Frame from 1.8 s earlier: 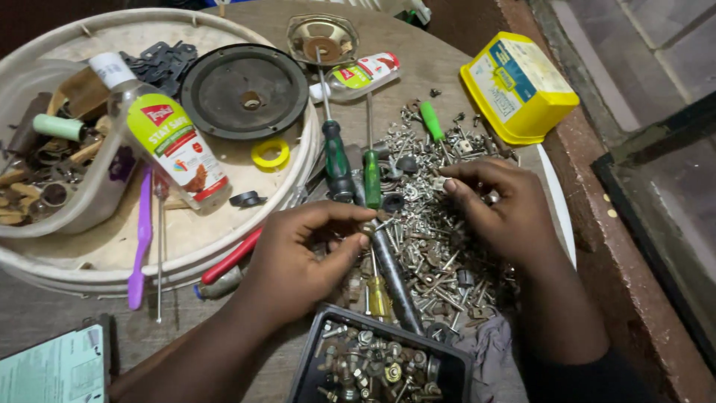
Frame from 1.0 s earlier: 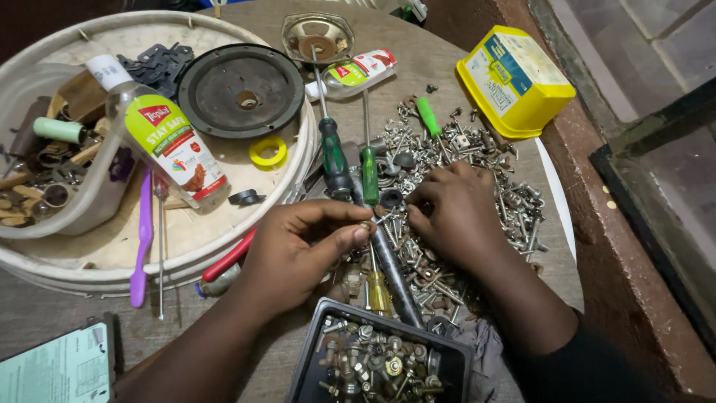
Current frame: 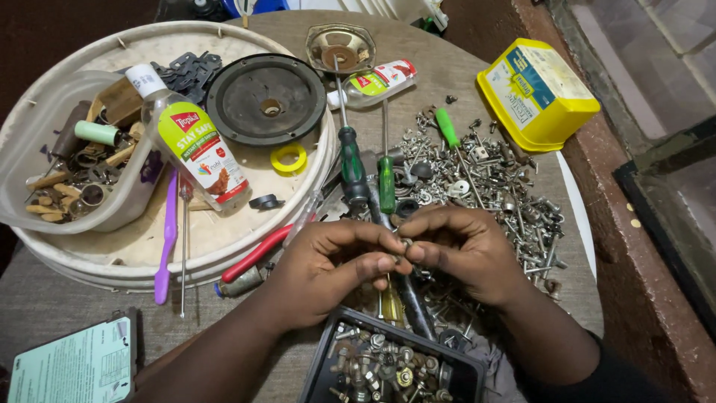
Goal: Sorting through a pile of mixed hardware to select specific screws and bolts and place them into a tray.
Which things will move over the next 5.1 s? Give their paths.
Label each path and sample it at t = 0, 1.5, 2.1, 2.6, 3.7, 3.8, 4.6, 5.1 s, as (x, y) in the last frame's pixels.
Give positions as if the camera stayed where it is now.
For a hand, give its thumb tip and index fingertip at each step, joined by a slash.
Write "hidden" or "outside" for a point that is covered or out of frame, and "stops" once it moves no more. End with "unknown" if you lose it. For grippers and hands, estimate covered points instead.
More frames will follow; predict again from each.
short metal bolt: (396, 259) (402, 266) (404, 269) (404, 274) (400, 246) (399, 241) (396, 236) (396, 236)
small metal nut: (406, 242) (411, 257) (412, 262) (410, 267) (409, 242) (409, 239) stops
left hand: (397, 259)/(403, 247) (394, 271)/(408, 264) (394, 276)/(408, 269) (393, 281)/(407, 274) (390, 250)/(402, 238) (386, 247)/(400, 231) (386, 244)/(392, 232) (385, 242)/(390, 234)
right hand: (416, 249)/(412, 233) (432, 250)/(416, 280) (428, 251)/(426, 282) (422, 265)/(419, 275) (423, 240)/(413, 258) (429, 234)/(411, 249) (419, 229)/(404, 239) (406, 248)/(406, 232)

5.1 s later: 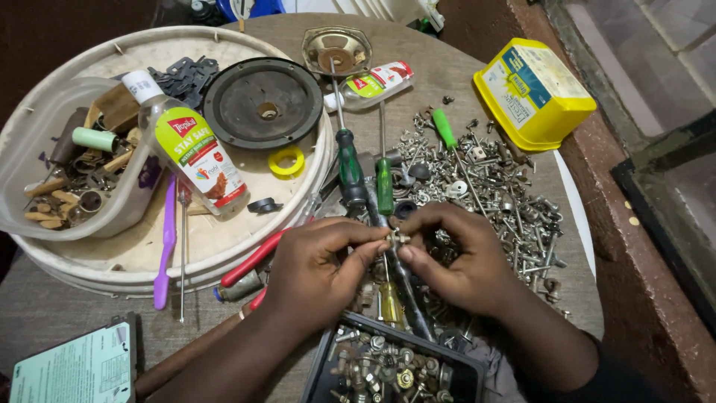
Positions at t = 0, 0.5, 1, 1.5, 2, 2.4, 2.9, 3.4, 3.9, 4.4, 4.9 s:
short metal bolt: (394, 237) (397, 245) (397, 244) (396, 246) (399, 252) (397, 251) (397, 245) (400, 256) (395, 244) (395, 245) (400, 253)
small metal nut: (402, 238) (404, 245) (403, 244) (403, 246) (404, 252) (402, 250) (401, 245) (403, 256) (400, 244) (397, 245) (402, 253)
left hand: (382, 244)/(388, 235) (388, 251)/(392, 243) (391, 253)/(393, 246) (389, 252)/(391, 245) (394, 258)/(397, 247) (391, 257)/(393, 247) (386, 253)/(389, 242) (397, 266)/(397, 259) (387, 247)/(392, 242) (387, 246)/(394, 243) (396, 262)/(392, 253)
right hand: (404, 249)/(403, 233) (426, 235)/(407, 250) (413, 242)/(419, 264) (410, 252)/(408, 246) (407, 253)/(404, 254) (404, 251)/(401, 248) (406, 253)/(403, 245) (411, 250)/(394, 266) (404, 252)/(400, 238) (407, 243)/(394, 242) (410, 252)/(399, 252)

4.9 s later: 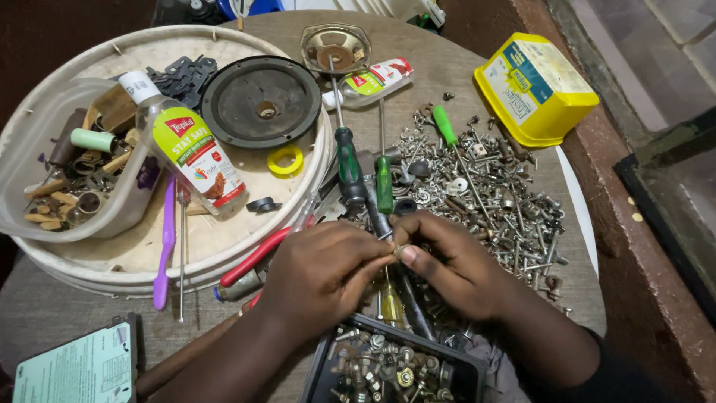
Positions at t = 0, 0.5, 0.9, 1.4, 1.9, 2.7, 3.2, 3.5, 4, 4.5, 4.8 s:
black plastic tray: (395, 374) (395, 374) outside outside (369, 276) (369, 247) (358, 262) (357, 261) (396, 209) (398, 215) (378, 232)
short metal bolt: (397, 252) (399, 262) (414, 335) hidden hidden hidden hidden hidden hidden hidden hidden
left hand: (393, 261)/(389, 253) (390, 270)/(393, 263) (368, 359)/(377, 309) (355, 319)/(352, 311) (309, 207)/(300, 194) (376, 286)/(388, 210) (380, 281)/(379, 264) (376, 273)/(378, 259) (281, 202)/(297, 182) (343, 235)/(338, 213) (358, 296)/(367, 270)
right hand: (407, 251)/(397, 251) (407, 257)/(402, 268) (417, 336)/(414, 328) (481, 340)/(400, 287) (423, 238)/(417, 193) (434, 214)/(425, 174) (425, 223)/(412, 181) (426, 223)/(412, 178) (481, 191)/(467, 167) (472, 193)/(478, 161) (454, 205)/(456, 162)

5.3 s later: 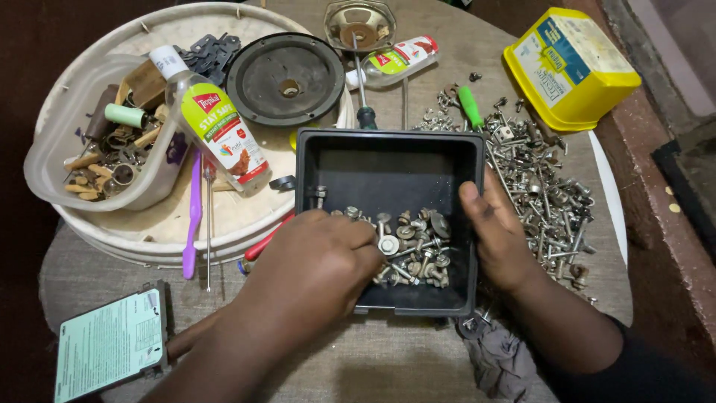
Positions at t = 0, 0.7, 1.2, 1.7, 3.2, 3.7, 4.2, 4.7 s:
black plastic tray: (389, 222) (389, 223) (390, 224) (356, 335) (366, 348) stops
left hand: (366, 273)/(356, 273) (374, 218)/(382, 200) (362, 204)/(355, 188) (349, 242)/(352, 238) (411, 208)/(396, 209) (408, 205)/(393, 208) (405, 207)/(393, 207) (402, 207)/(390, 208)
right hand: (468, 188)/(454, 152) (466, 190)/(451, 152) (468, 189)/(453, 150) (424, 322)/(408, 272) (465, 191)/(465, 182) (456, 167)/(423, 149) (454, 173)/(447, 161) (490, 135)/(478, 124)

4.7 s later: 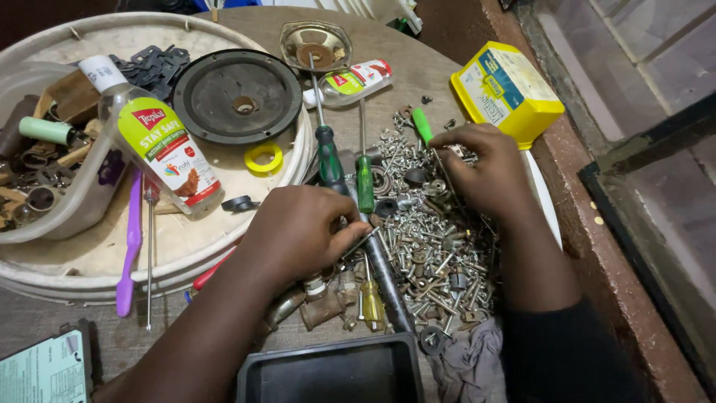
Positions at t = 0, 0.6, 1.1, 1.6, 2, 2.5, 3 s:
small bolt with washer: hidden hidden hidden (449, 212) (440, 203) (403, 194) (374, 194)
left hand: (364, 226)/(351, 227) (363, 228)/(351, 228) (359, 231)/(352, 228) (357, 230)/(352, 226) (357, 230)/(353, 227) (377, 214)/(381, 181) (364, 198)/(373, 186)
right hand: (443, 155)/(431, 145) (445, 180)/(416, 166) (452, 169)/(437, 152) (460, 223)/(456, 206) (449, 215)/(449, 204) (411, 200)/(410, 179) (381, 196)/(380, 190)

